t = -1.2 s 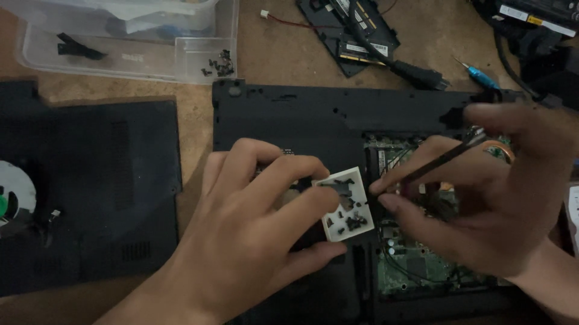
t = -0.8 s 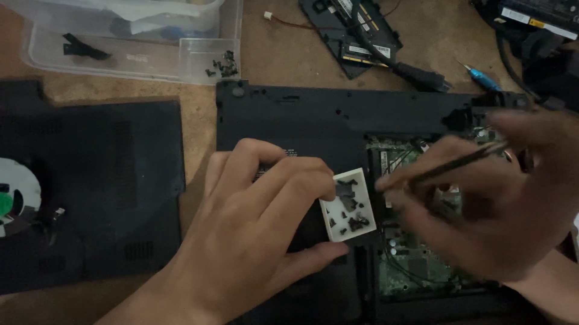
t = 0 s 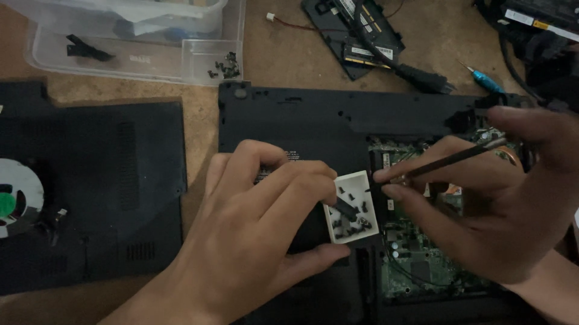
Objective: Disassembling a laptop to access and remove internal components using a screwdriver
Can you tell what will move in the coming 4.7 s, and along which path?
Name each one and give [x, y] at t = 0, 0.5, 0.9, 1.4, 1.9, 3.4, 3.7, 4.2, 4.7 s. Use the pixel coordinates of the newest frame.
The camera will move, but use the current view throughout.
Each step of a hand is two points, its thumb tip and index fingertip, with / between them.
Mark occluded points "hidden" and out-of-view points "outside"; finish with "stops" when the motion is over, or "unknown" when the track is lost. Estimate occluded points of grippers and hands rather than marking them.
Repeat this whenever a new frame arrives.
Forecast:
dark slim screwdriver: [443, 163] [419, 170] [412, 170] [405, 166] [406, 164] [456, 160] [455, 162] [423, 183] [454, 178]
left hand: [349, 248]/[335, 195] [345, 249]/[332, 185] [344, 249]/[332, 186] [348, 250]/[336, 187] [345, 249]/[334, 187] [361, 230]/[364, 193] [352, 226]/[351, 194] [356, 228]/[357, 192] [375, 206]/[359, 206]
right hand: [405, 198]/[458, 138] [397, 209]/[466, 127] [395, 208]/[457, 129] [391, 204]/[444, 125] [387, 195]/[414, 143] [422, 198]/[496, 120] [417, 201]/[486, 129] [411, 223]/[461, 162] [408, 206]/[510, 143]

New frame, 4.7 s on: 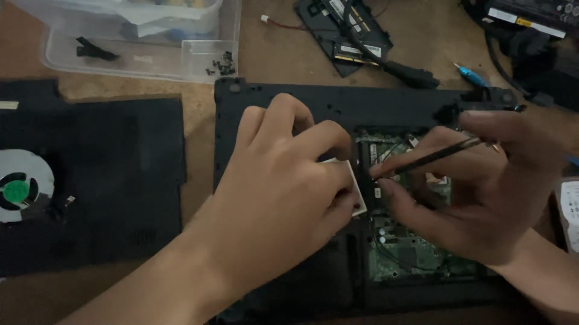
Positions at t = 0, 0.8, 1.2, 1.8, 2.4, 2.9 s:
dark slim screwdriver: [427, 160] [485, 138] outside outside outside outside
left hand: [357, 189]/[344, 190] [382, 166]/[374, 180] [482, 205]/[469, 177] [537, 243]/[510, 215] [566, 261]/[563, 252] [508, 250]/[516, 249]
right hand: [390, 191]/[468, 122] [428, 167]/[495, 114] [540, 200]/[504, 204] outside/[559, 226] outside [548, 266]/outside

